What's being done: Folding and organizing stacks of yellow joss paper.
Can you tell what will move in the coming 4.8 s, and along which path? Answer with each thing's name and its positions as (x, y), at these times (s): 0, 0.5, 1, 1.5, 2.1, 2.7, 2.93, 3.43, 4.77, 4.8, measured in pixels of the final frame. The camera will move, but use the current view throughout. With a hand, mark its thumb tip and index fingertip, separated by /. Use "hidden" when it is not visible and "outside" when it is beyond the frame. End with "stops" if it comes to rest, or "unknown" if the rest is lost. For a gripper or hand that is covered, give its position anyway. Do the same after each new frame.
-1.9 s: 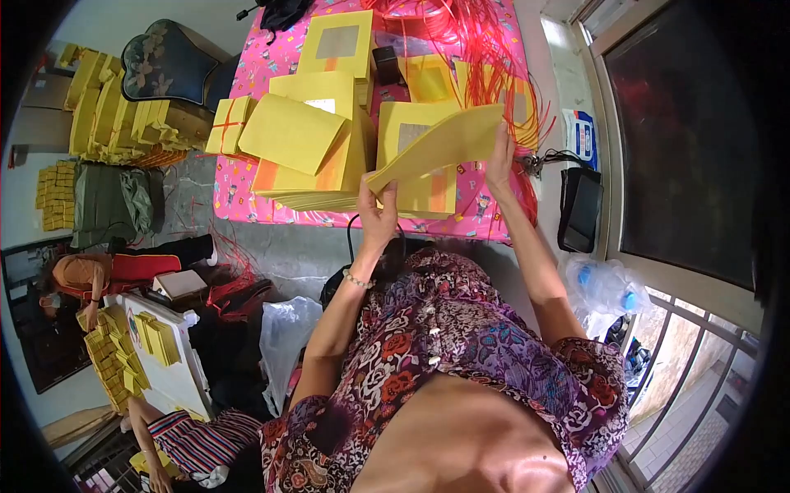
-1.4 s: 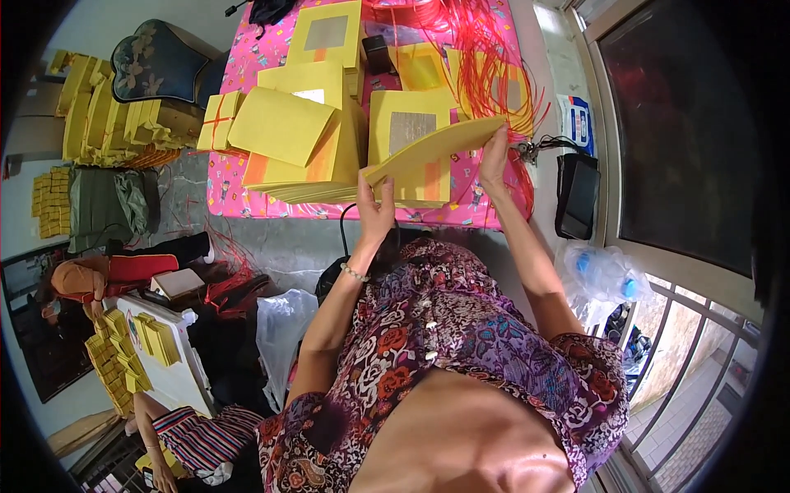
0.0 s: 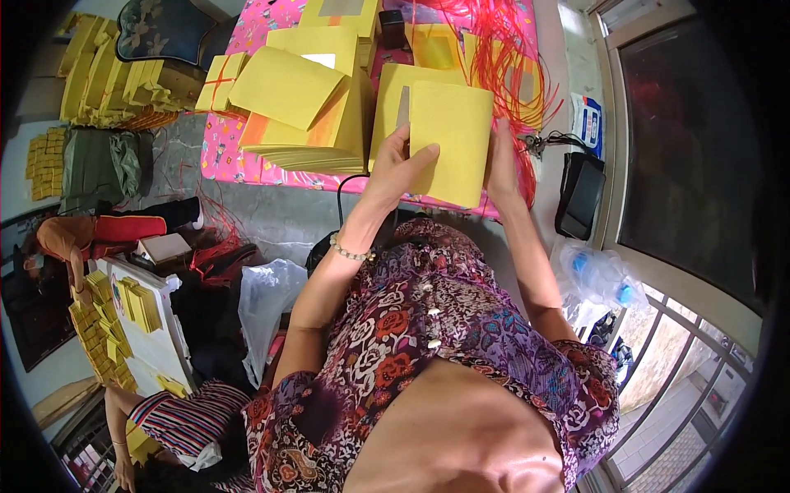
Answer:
yellow joss paper sheaf: (449, 142) (447, 145) (445, 142) (451, 140) (455, 149) (460, 155) (460, 158) (451, 141) (459, 152) (457, 148)
left hand: (440, 148)/(440, 128) (434, 138)/(432, 116) (435, 139)/(434, 119) (438, 149)/(431, 120) (434, 150)/(429, 120) (434, 151)/(432, 126) (433, 148)/(435, 126) (425, 131)/(428, 115) (420, 146)/(422, 127) (419, 144)/(420, 126)

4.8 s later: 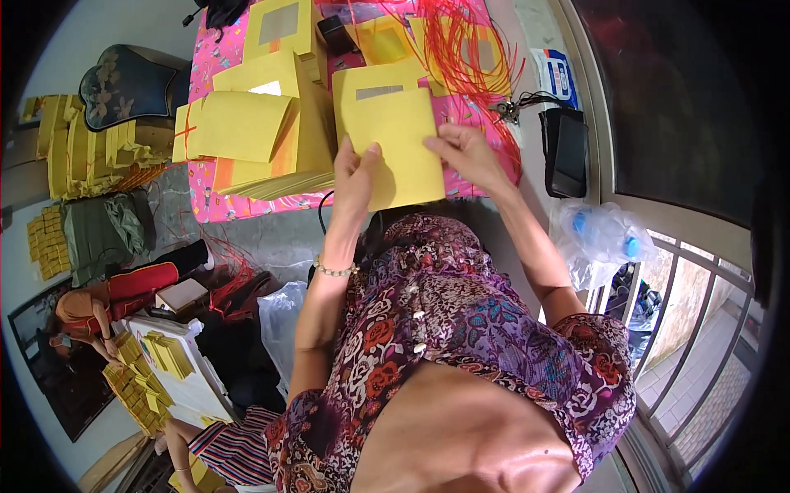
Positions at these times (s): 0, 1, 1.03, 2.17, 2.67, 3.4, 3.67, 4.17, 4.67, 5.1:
yellow joss paper sheaf: (397, 147) (452, 133) (452, 133) (436, 136) stops
yellow joss paper sheaf: (375, 89) (375, 89) (375, 89) (379, 121) (379, 122) (387, 102) (405, 120) (406, 127) (425, 149) (422, 157)
left hand: (380, 145)/(378, 126) (379, 180)/(376, 158) (380, 180)/(377, 158) (388, 175)/(388, 162) (388, 175)/(388, 161) (360, 154)/(362, 142) (356, 152)/(352, 143) (358, 159)/(351, 152) (399, 158)/(396, 131) (403, 161)/(404, 138)
right hand: (427, 141)/(425, 149) (465, 144)/(473, 143) (466, 145)/(476, 142) (428, 165)/(426, 159) (424, 162)/(426, 158) (442, 97)/(443, 72) (473, 76)/(448, 69) (479, 92)/(451, 93) (429, 112)/(412, 119) (436, 117)/(419, 117)

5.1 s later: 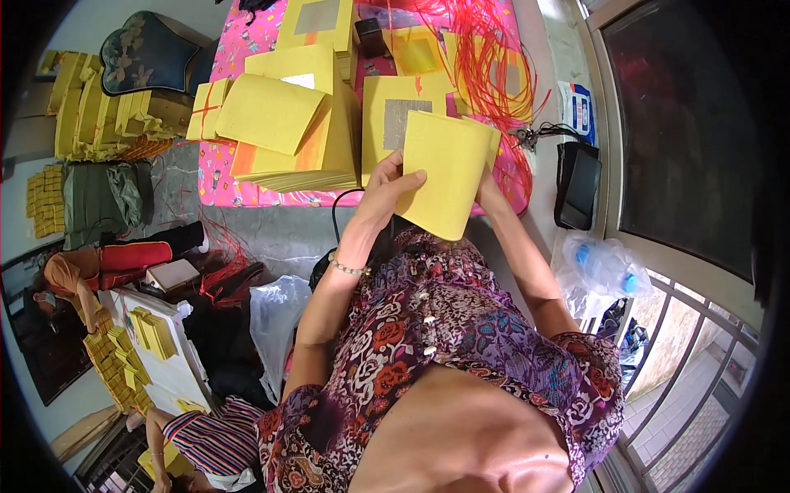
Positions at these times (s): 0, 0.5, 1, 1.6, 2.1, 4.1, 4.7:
yellow joss paper sheaf: (444, 173) (439, 159) (442, 162) (447, 160) (443, 163) (432, 167) (429, 156)
left hand: (424, 174)/(428, 152) (425, 158)/(422, 143) (422, 154)/(430, 136) (426, 158)/(427, 136) (426, 151)/(429, 133) (411, 153)/(412, 135) (407, 145)/(409, 128)
right hand: (460, 135)/(442, 133) (455, 157)/(451, 136) (456, 160)/(455, 138) (456, 175)/(462, 133) (454, 159)/(452, 136) (453, 156)/(446, 157) (445, 176)/(440, 176)

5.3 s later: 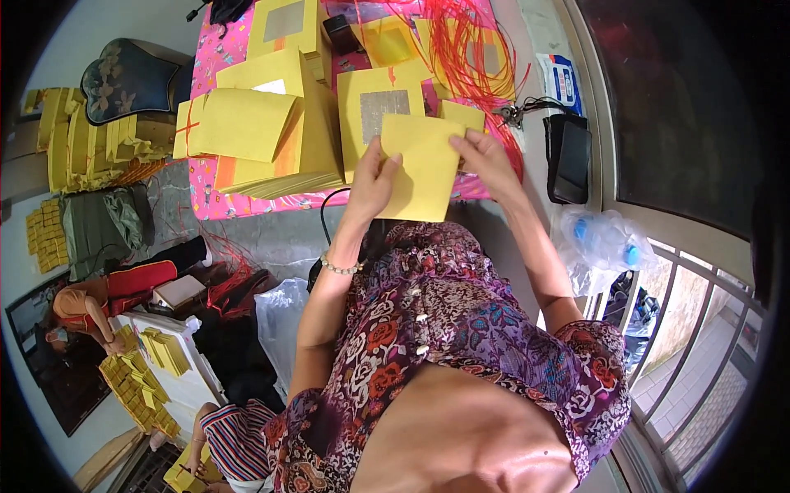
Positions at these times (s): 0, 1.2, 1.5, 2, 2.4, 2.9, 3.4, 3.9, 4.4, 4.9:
yellow joss paper sheaf: (417, 166) (462, 137) (463, 137) (461, 137) (456, 126) stops
yellow joss paper sheaf: (375, 116) (375, 116) (375, 116) (375, 116) (375, 116) (375, 116) (385, 122) (384, 122) (384, 110) (418, 144)
left hand: (395, 151)/(396, 132) (391, 167)/(390, 158) (391, 167)/(390, 158) (390, 168)/(389, 158) (386, 180)/(384, 159) (389, 182)/(389, 162) (392, 181)/(388, 162) unknown
right hand: (445, 149)/(437, 146) (477, 132)/(479, 134) (478, 133)/(479, 132) (473, 135)/(487, 133) (459, 143)/(468, 130) (429, 178)/(428, 162) (427, 168)/(428, 164) (425, 167)/(427, 163) (428, 140)/(435, 111) (434, 158)/(425, 123)

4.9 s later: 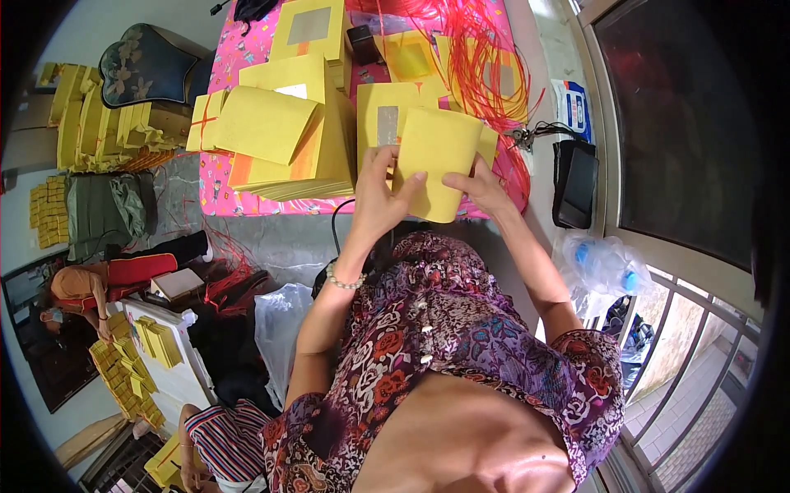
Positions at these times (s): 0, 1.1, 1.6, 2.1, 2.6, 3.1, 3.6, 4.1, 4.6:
yellow joss paper sheaf: (436, 161) (442, 167) (445, 169) (448, 173) (444, 181) (440, 179) (437, 173) (419, 163) (424, 173)
left hand: (417, 171)/(410, 151) (425, 158)/(422, 139) (428, 166)/(420, 140) (429, 171)/(422, 143) (427, 172)/(423, 147) (425, 165)/(428, 147) (423, 161)/(427, 149) (404, 154)/(403, 137) (409, 168)/(404, 143)
right hand: (447, 176)/(439, 141) (452, 159)/(449, 139) (449, 168)/(459, 133) (464, 164)/(459, 145) (475, 147)/(465, 141) (461, 167)/(453, 171) (454, 182)/(450, 189) (447, 199)/(443, 200) (461, 163)/(458, 161)

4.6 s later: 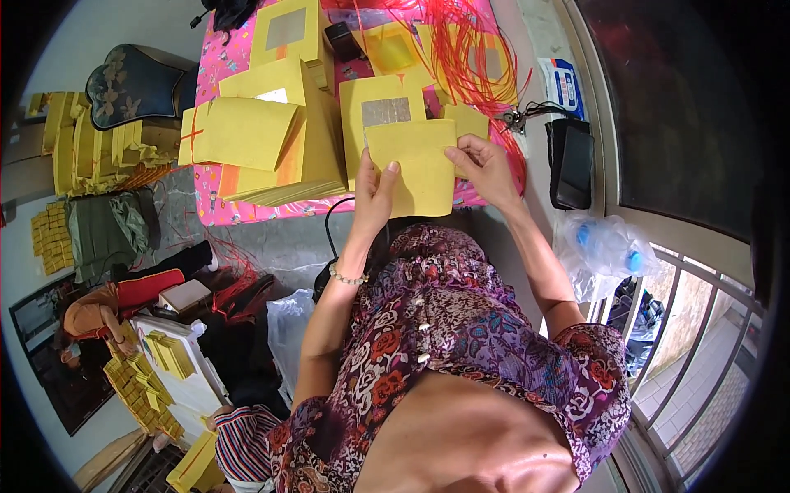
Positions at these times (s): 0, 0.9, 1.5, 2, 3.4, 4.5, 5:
yellow joss paper sheaf: (412, 166) (401, 160) (496, 132) (468, 141) (450, 140) stops
yellow joss paper sheaf: (384, 113) (384, 113) (384, 113) (384, 113) (384, 113) (373, 136) (371, 132)
left hand: (396, 163)/(389, 138) (391, 160)/(390, 153) (407, 155)/(405, 142) (397, 171)/(397, 160) (392, 185)/(388, 167) stops
right hand: (449, 153)/(447, 151) (440, 165)/(431, 136) (516, 132)/(509, 128) (478, 138)/(482, 137) (469, 143)/(479, 129) (429, 177)/(429, 172) (426, 174)/(431, 169)

